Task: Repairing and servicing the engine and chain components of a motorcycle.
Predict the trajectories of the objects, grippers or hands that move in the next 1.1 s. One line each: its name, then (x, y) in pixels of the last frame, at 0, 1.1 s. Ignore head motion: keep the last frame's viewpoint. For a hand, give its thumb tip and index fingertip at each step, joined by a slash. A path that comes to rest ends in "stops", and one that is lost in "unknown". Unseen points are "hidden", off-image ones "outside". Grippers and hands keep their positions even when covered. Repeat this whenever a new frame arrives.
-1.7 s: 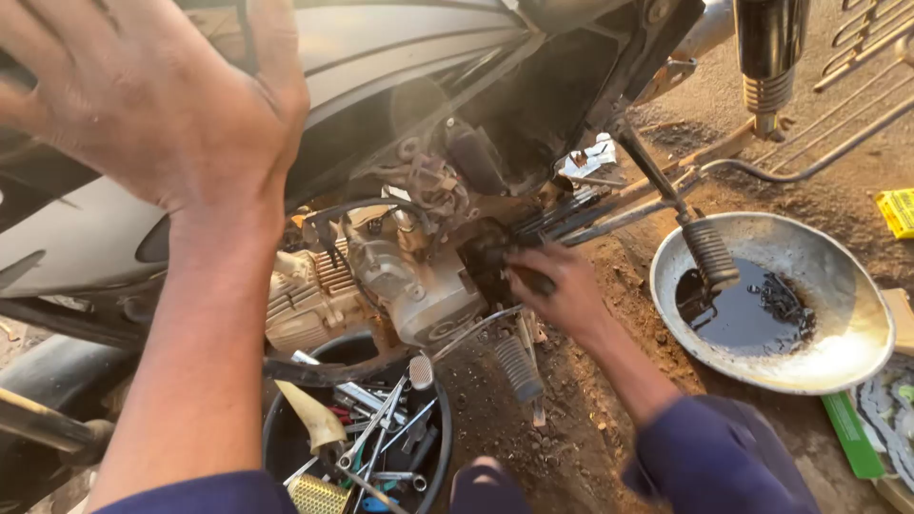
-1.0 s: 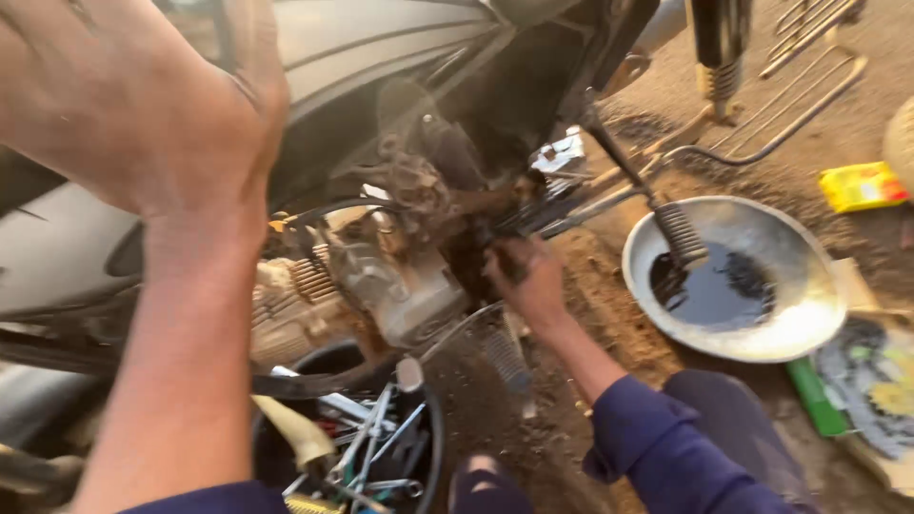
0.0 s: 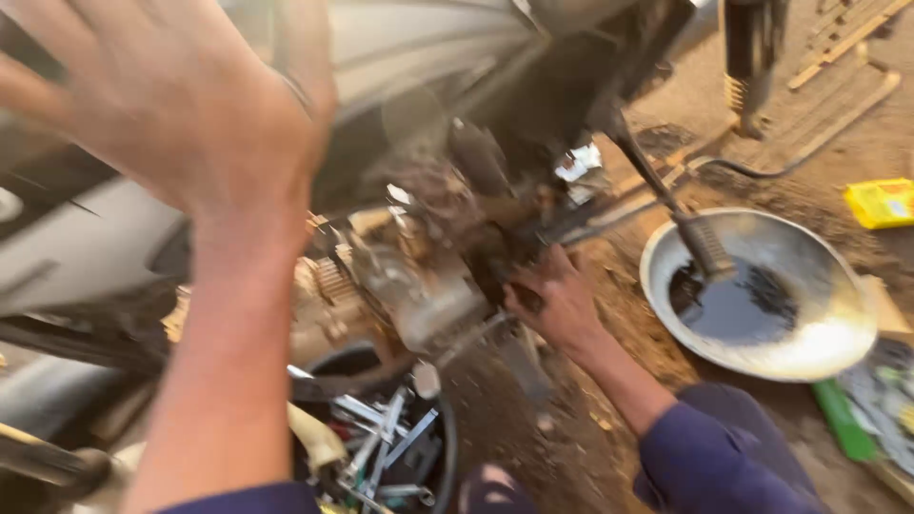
left hand: (276, 22)/outside (269, 49)/outside

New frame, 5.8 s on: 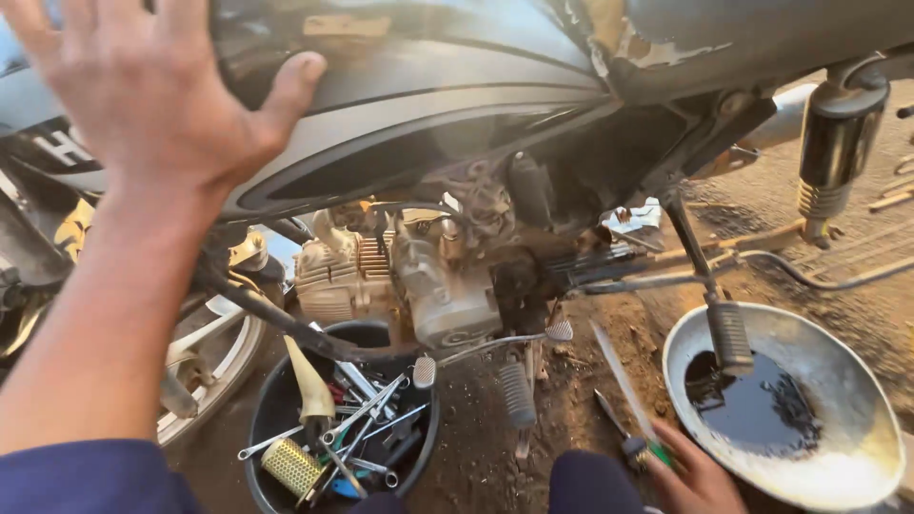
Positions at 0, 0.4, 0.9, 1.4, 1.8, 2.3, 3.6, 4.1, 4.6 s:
green-handled screwdriver: (636, 407) (504, 341) (493, 354) (508, 315) (502, 337) (506, 359) (521, 351) (519, 323) (511, 340)
left hand: (262, 92)/outside (254, 66)/(181, 24) (251, 58)/(192, 50) (250, 75)/(201, 43) (252, 70)/(200, 40) (246, 80)/(215, 46) (249, 93)/(225, 46) (240, 85)/outside (241, 86)/(179, 20)
right hand: (652, 459)/(655, 424) (498, 377)/(512, 346) (479, 388)/(496, 359) (489, 340)/(510, 326) (489, 376)/(510, 349) (510, 390)/(511, 362) (526, 375)/(528, 358) (518, 361)/(527, 331) (504, 375)/(514, 349)

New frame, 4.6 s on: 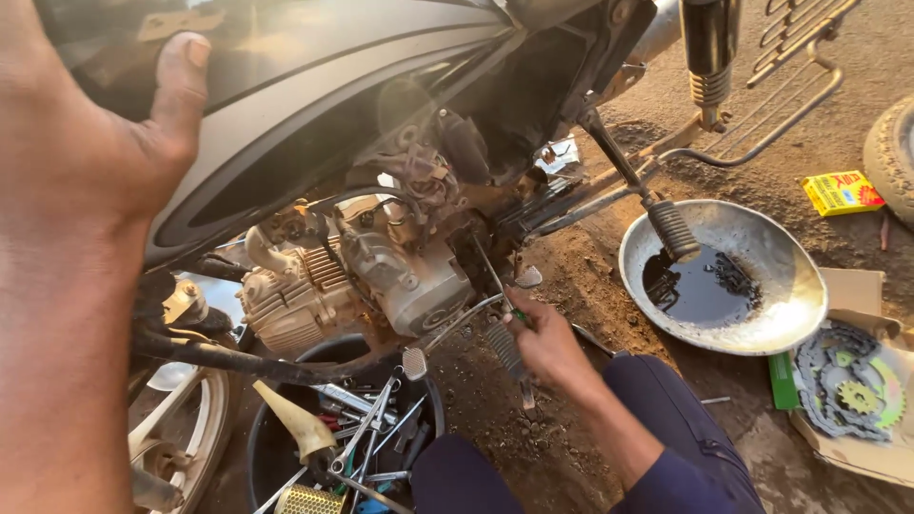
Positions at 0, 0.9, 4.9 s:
green-handled screwdriver: (501, 287) (503, 308) (512, 294)
left hand: (162, 91)/(69, 26) (147, 98)/(41, 23) (134, 85)/(149, 80)
right hand: (507, 320)/(506, 295) (517, 338)/(506, 315) (523, 317)/(520, 294)

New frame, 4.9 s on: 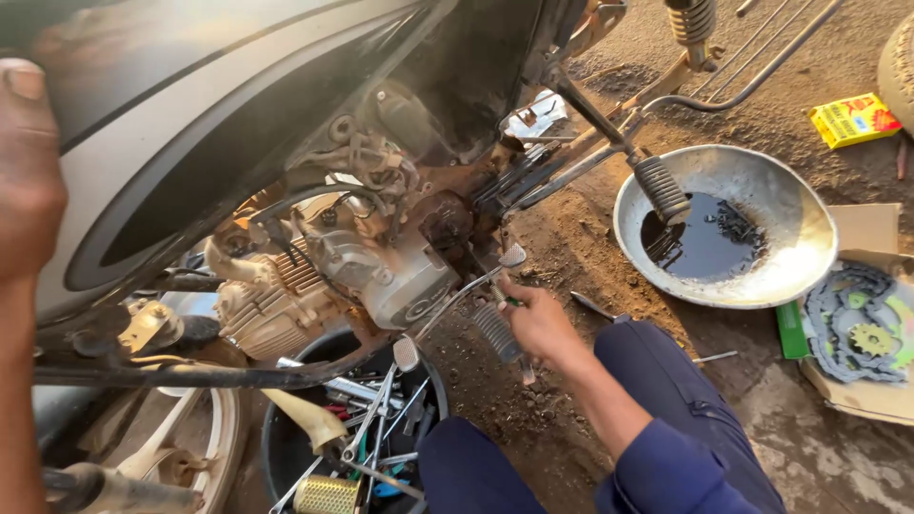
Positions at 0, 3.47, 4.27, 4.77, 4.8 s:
green-handled screwdriver: (490, 280) (505, 259) (535, 252) (539, 222) (553, 210)
right hand: (502, 304)/(499, 278) (522, 277)/(524, 267) (564, 266)/(555, 251) (560, 245)/(556, 236) (567, 239)/(565, 232)

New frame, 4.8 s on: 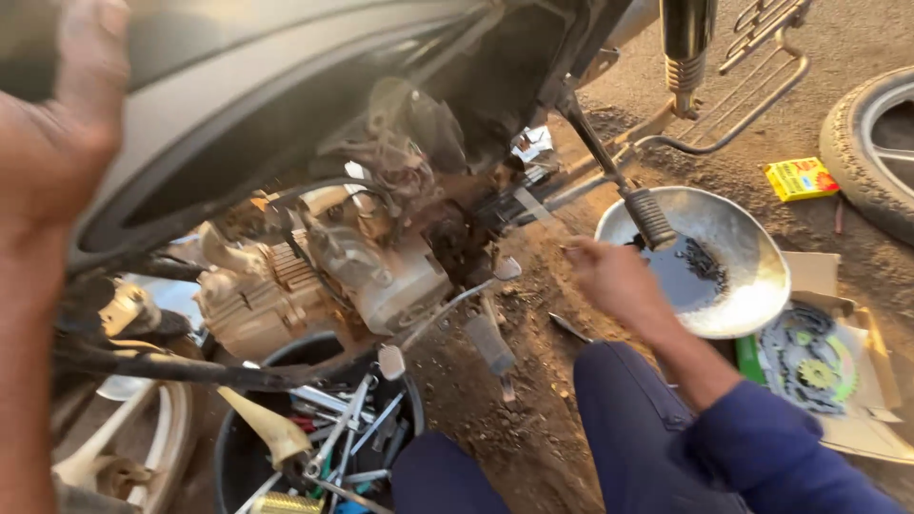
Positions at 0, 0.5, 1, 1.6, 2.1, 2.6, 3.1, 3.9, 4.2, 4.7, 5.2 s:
green-handled screwdriver: (554, 227) (548, 247) (566, 218) (512, 293) (566, 213) (539, 224) (554, 207) (580, 187) (575, 185) (549, 212) (551, 218)
left hand: (86, 80)/(60, 57) (96, 52)/(83, 18) (83, 52)/(83, 7) (78, 33)/outside (79, 60)/outside (89, 36)/outside (80, 30)/outside (101, 33)/(15, 9) (92, 30)/outside (92, 32)/(1, 21) (83, 9)/outside
right hand: (566, 255)/(562, 249) (573, 270)/(562, 269) (584, 255)/(572, 248) (537, 300)/(531, 292) (576, 242)/(571, 234) (568, 236)/(563, 234) (568, 230)/(568, 222) (591, 218)/(583, 209) (587, 214)/(577, 208) (581, 241)/(576, 229) (564, 253)/(553, 240)

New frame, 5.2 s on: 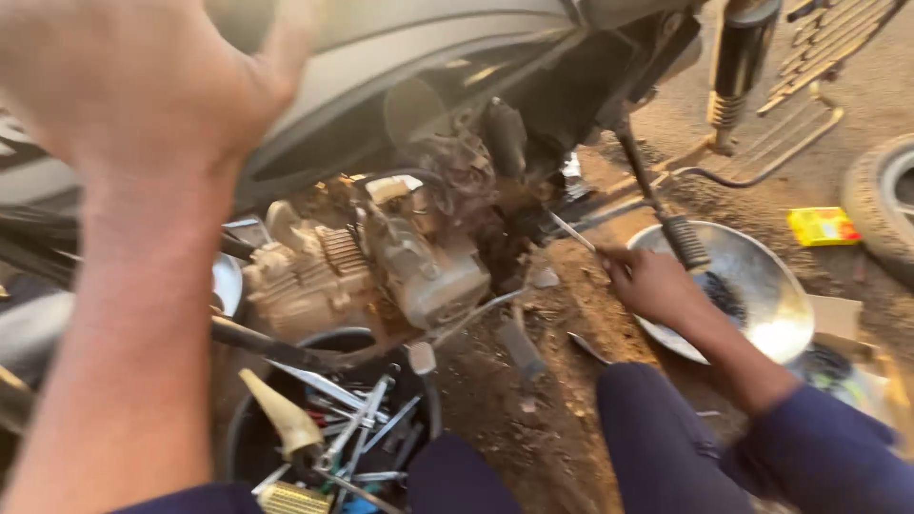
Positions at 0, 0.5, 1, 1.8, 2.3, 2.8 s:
green-handled screwdriver: (586, 243) (566, 286) (536, 298) (538, 236) (530, 259) (538, 270)
left hand: (254, 16)/(156, 12) (239, 12)/(142, 4) (232, 36)/outside (228, 51)/outside (178, 51)/(180, 3) (170, 45)/(172, 11)
right hand: (597, 277)/(585, 264) (573, 297)/(557, 283) (555, 317)/(549, 304) (551, 236)/(548, 234) (550, 273)/(553, 267) (568, 280)/(552, 272)

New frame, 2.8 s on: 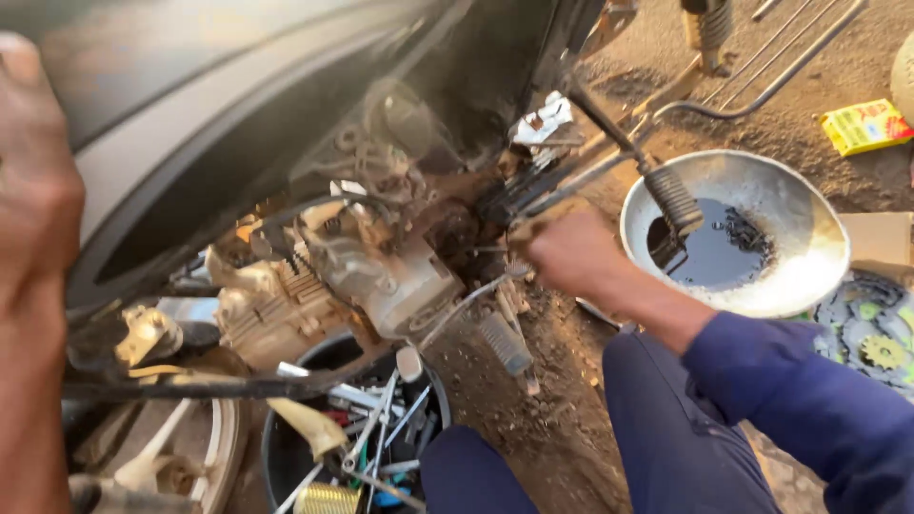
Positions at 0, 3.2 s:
green-handled screwdriver: (514, 248) (479, 285)
right hand: (547, 255)/(530, 247) (495, 301)/(490, 286)

